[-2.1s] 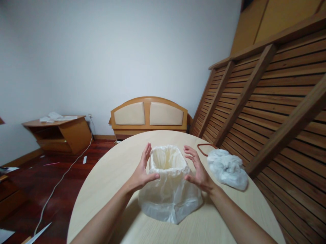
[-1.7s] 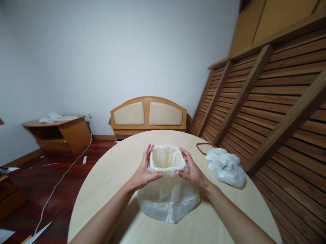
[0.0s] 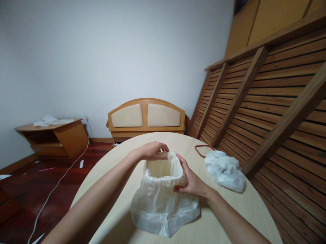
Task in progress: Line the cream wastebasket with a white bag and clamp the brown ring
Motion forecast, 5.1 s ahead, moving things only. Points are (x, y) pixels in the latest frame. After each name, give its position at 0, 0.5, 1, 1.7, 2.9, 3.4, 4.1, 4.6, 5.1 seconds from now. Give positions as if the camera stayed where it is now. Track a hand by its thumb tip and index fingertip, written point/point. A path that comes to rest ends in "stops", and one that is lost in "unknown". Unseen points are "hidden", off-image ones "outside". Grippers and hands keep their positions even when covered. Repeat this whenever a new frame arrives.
brown clamp ring: (203, 151) (203, 151) (201, 149) (182, 143) (158, 169) (159, 174) (145, 152) (145, 152) (153, 157)
left hand: (165, 158)/(168, 154) (152, 146)/(155, 145) (153, 181)/(159, 175) (153, 181)/(160, 174) (139, 171)/(140, 159) (141, 175)/(145, 170) (140, 166)/(141, 162) (137, 165)/(138, 161) (144, 171)/(147, 164)
right hand: (174, 192)/(176, 154) (186, 155)/(184, 152) (189, 155)/(194, 152) (186, 151)/(183, 150) (182, 181)/(173, 180) (184, 175)/(177, 173) (178, 184)/(180, 153) (174, 188)/(174, 157) (177, 191)/(176, 157)

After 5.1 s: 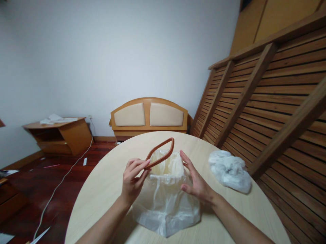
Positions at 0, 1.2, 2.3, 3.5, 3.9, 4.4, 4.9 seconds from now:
cream wastebasket: (167, 181) (166, 181) (166, 181) (166, 182) (166, 182) (169, 186) (167, 189)
white plastic liner bag: (167, 201) (166, 201) (167, 201) (166, 202) (166, 202) (170, 208) (169, 211)
brown clamp ring: (159, 154) (166, 160) (166, 163) (166, 164) (166, 163) (169, 167) (168, 169)
left hand: (148, 168)/(151, 161) (152, 174)/(158, 169) (152, 176)/(159, 170) (152, 177)/(158, 175) (153, 177)/(158, 176) (154, 182)/(160, 173) (151, 177)/(155, 158)
right hand: (182, 189)/(180, 155) (181, 185)/(181, 156) (181, 184)/(180, 162) (185, 174)/(180, 164) (183, 171)/(180, 164) (185, 177)/(183, 166) (183, 181)/(179, 169)

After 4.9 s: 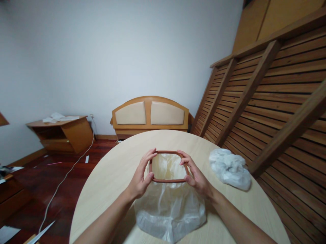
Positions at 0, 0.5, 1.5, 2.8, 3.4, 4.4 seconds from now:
cream wastebasket: (169, 185) (169, 186) (168, 186) (169, 180) (169, 176) (170, 174)
white plastic liner bag: (170, 205) (171, 206) (170, 207) (170, 199) (170, 192) (172, 190)
brown clamp ring: (169, 166) (169, 167) (168, 167) (169, 161) (169, 156) (169, 157)
left hand: (153, 174)/(157, 155) (152, 174)/(158, 158) (153, 174)/(158, 161) (164, 179)/(163, 164) (159, 173)/(163, 161) (157, 170)/(158, 157)
right hand: (184, 178)/(180, 166) (184, 178)/(180, 167) (182, 178)/(178, 165) (184, 170)/(178, 155) (184, 164)/(186, 148) (175, 176)/(173, 163)

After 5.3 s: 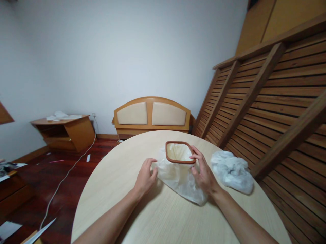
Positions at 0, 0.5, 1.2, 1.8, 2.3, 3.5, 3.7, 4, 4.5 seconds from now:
cream wastebasket: (179, 167) (178, 171) (181, 165) (181, 160) stops
white plastic liner bag: (179, 178) (180, 182) (179, 174) (177, 170) (179, 166) (178, 167) (178, 167) (179, 167) (182, 173)
right hand: (191, 165)/(189, 158) (191, 168)/(189, 159) (191, 161)/(190, 156) (185, 174)/(179, 174) (182, 181)/(176, 180) (182, 178)/(179, 180) (184, 181)/(181, 184) (182, 185)/(180, 185) (190, 162)/(192, 148)

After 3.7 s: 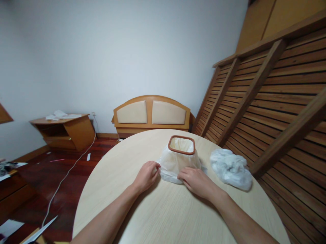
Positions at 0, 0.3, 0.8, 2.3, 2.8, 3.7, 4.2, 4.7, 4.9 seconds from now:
cream wastebasket: (181, 158) (181, 158) (181, 160) (170, 172) (167, 168) (174, 172) (186, 156) (192, 142) (195, 140)
white plastic liner bag: (178, 165) (178, 165) (182, 171) (175, 189) (168, 180) (176, 187) (184, 166) (190, 148) (192, 147)
brown clamp ring: (182, 145) (182, 145) (182, 145) (171, 156) (167, 151) (175, 154) (189, 140) (196, 130) (198, 129)
left hand: (159, 171)/(161, 169) (162, 176)/(165, 171) (167, 175)/(167, 159) (165, 185)/(152, 149) (160, 170)/(155, 150) (161, 172)/(157, 152) (169, 184)/(165, 167) (168, 184)/(168, 172) (168, 184)/(169, 174)
right hand: (183, 179)/(181, 182) (182, 182)/(180, 183) (190, 160)/(192, 146) (180, 176)/(188, 148) (176, 184)/(184, 153) (178, 170)/(179, 165) (184, 150)/(186, 147) (192, 136)/(194, 133) (195, 135)/(198, 132)

